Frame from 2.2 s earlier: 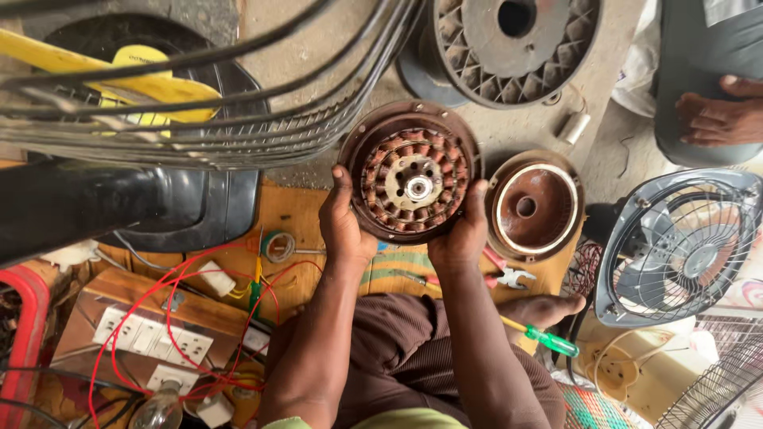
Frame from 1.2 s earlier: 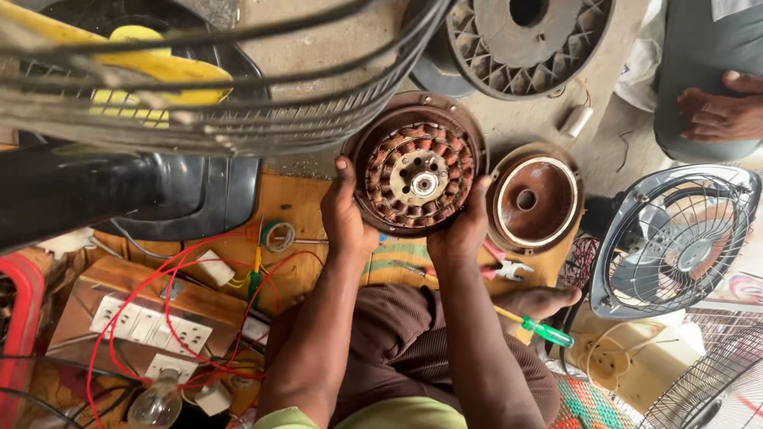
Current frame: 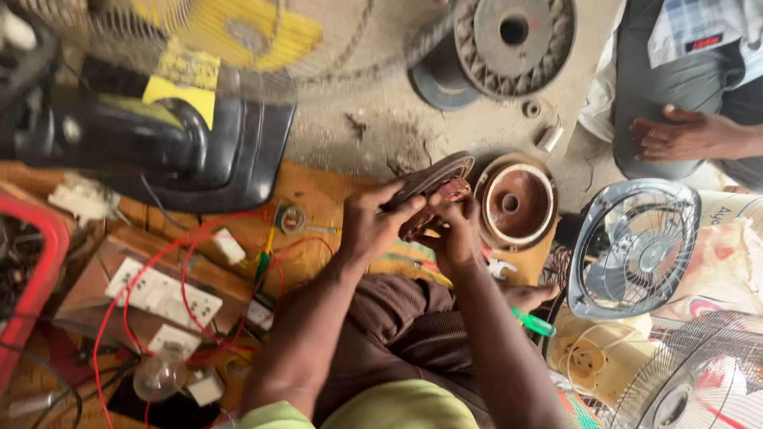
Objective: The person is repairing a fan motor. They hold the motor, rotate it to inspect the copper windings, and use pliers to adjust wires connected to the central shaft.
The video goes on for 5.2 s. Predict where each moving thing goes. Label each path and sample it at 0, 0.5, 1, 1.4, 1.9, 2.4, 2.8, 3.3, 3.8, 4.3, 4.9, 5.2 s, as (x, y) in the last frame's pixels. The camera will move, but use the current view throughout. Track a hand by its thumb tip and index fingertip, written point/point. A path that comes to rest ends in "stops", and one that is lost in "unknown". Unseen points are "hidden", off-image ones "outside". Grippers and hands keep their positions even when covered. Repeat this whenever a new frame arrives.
maroon fan motor with copper windings: (432, 193) (463, 222) (457, 225) (454, 216) (458, 218) (457, 222) (467, 227) (465, 224) (465, 225) (465, 226) (462, 224) (454, 220)
left hand: (417, 202)/(416, 184) (476, 251)/(466, 218) (487, 218)/(459, 204) (476, 189)/(447, 197) (468, 188)/(450, 203) (465, 198)/(448, 208) (464, 195)/(447, 207) (462, 194)/(446, 206) (464, 195)/(446, 207) (463, 196)/(445, 207) (462, 191)/(445, 202) (460, 190)/(446, 197)
right hand: (436, 197)/(434, 192) (490, 227)/(444, 205) (482, 231)/(416, 210) (485, 221)/(410, 208) (486, 223)/(418, 209) (486, 227)/(419, 210) (444, 239)/(417, 245) (481, 248)/(465, 252) (480, 246)/(459, 247) (465, 246)/(438, 248) (502, 245)/(429, 232) (502, 237)/(425, 221)

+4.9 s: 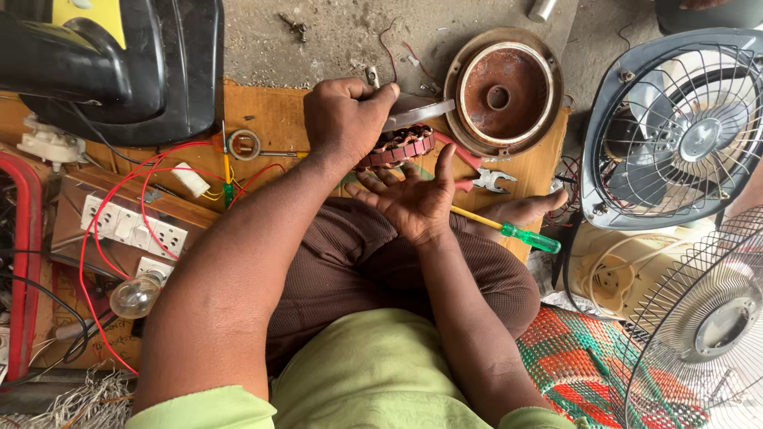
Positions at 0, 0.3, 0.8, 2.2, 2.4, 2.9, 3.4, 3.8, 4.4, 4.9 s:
maroon fan motor with copper windings: (404, 129) (401, 128) (406, 130) (500, 242) (502, 245) (500, 235) (485, 239) (460, 276) (452, 235) (365, 219)
grey plastic spool: outside outside outside outside (323, 64) (309, 169) (318, 176) (318, 176) (318, 176) hidden
left hand: (393, 87)/(382, 105) (391, 86)/(382, 100) (396, 89)/(382, 102) outside (268, 114)/(255, 93) (270, 214)/(256, 195) (288, 201)/(227, 177) (463, 292)/(436, 273) (452, 296)/(451, 275) (356, 224)/(365, 210)
right hand: (457, 148)/(394, 154) (454, 139)/(386, 141) (449, 139)/(385, 140) (555, 245)/(503, 212) (552, 246)/(500, 211) (557, 246)/(502, 208) (556, 242)/(502, 202) (536, 243)/(478, 206) (507, 221)/(451, 191) (557, 232)/(490, 190)

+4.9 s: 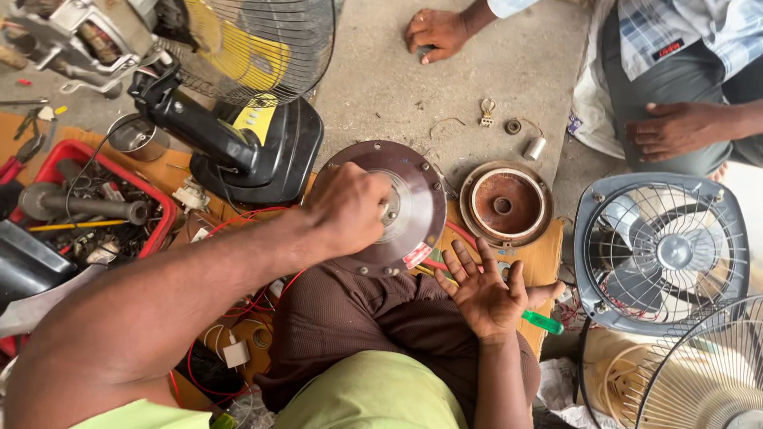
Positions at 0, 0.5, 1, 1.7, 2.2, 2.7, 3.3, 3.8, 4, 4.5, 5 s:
maroon fan motor with copper windings: (381, 207) (387, 200) (392, 203) (382, 201) (377, 194) (378, 199) (380, 194) (376, 192) (376, 193) (373, 187) (372, 187)
left hand: (376, 208)/(382, 202) (366, 203)/(377, 205) (373, 202)/(383, 209) (372, 180)/(384, 165) (377, 186)/(373, 169) (378, 191)/(383, 177) (381, 189)/(385, 177) (385, 187)/(386, 175) (383, 186)/(384, 178) (377, 177)/(380, 169) (382, 194)/(369, 180)
right hand: (523, 264)/(478, 239) (523, 262)/(482, 237) (523, 261)/(483, 237) (496, 256)/(488, 254) (361, 194)/(379, 182) (375, 199)/(380, 203) (383, 199)/(395, 198) (387, 198)/(390, 190) (389, 207)/(387, 195) (377, 227)/(369, 219) (372, 224)/(375, 229)

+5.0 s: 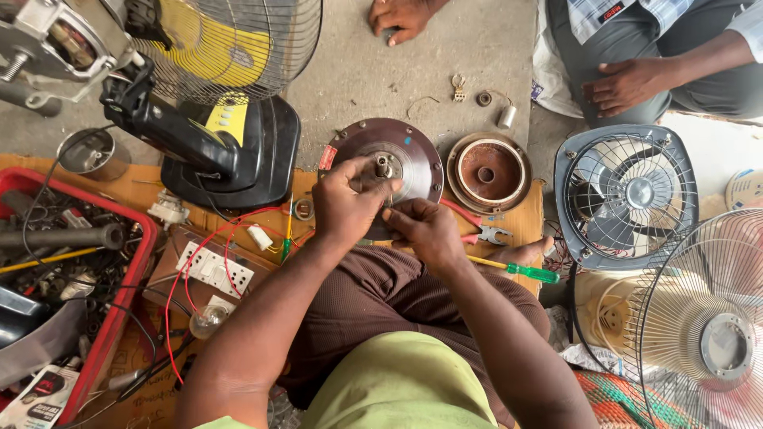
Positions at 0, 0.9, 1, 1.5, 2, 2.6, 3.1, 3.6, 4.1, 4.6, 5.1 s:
left hand: (395, 183)/(378, 171) (366, 194)/(359, 188) (363, 192)/(355, 188) (366, 191)/(365, 185) (366, 189)/(365, 172) (383, 177)/(385, 157) (385, 181)/(378, 155) (388, 177)/(383, 146) (385, 181)/(381, 153) (388, 179)/(380, 152) (379, 177)/(380, 155)
right hand: (386, 215)/(387, 219) (391, 179)/(387, 191) (398, 176)/(397, 186) (517, 136)/(518, 139) (395, 189)/(391, 178) (401, 169)/(401, 170) (403, 161)/(403, 160) (471, 136)/(466, 137) (401, 163)/(403, 153) (406, 164)/(406, 155) (399, 181)/(397, 179)

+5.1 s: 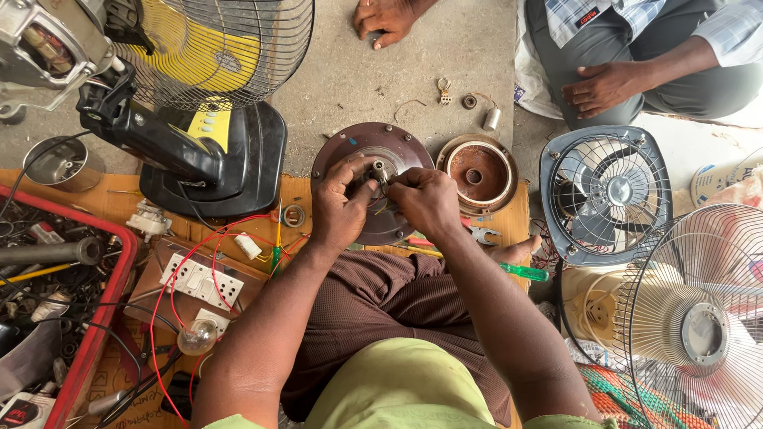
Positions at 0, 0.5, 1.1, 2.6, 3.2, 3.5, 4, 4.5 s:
right hand: (393, 188)/(391, 185) (389, 179)/(389, 174) (389, 183)/(394, 169) (395, 174)/(392, 163) (383, 177)/(394, 165) (395, 176)/(398, 168) (391, 182)/(395, 174) (396, 177)/(401, 166)

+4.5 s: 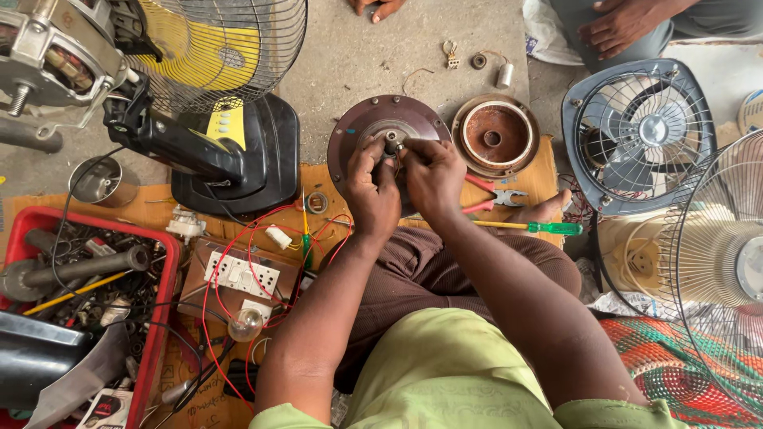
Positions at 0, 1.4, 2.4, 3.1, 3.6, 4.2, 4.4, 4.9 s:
maroon fan motor with copper windings: (390, 155) (394, 148) (408, 138) (400, 142) stops
left hand: (386, 159)/(382, 137) (389, 153)/(386, 140) (396, 119)/(376, 108) (399, 122)/(385, 122) (399, 119)/(396, 123) (398, 113)/(398, 119) (397, 113)/(398, 125) (406, 113)/(403, 121)
right hand: (405, 150)/(409, 139) (401, 157)/(402, 147) (411, 147)/(418, 139) (401, 147)/(405, 142) (408, 159)/(410, 143) (399, 171)/(406, 142) stops

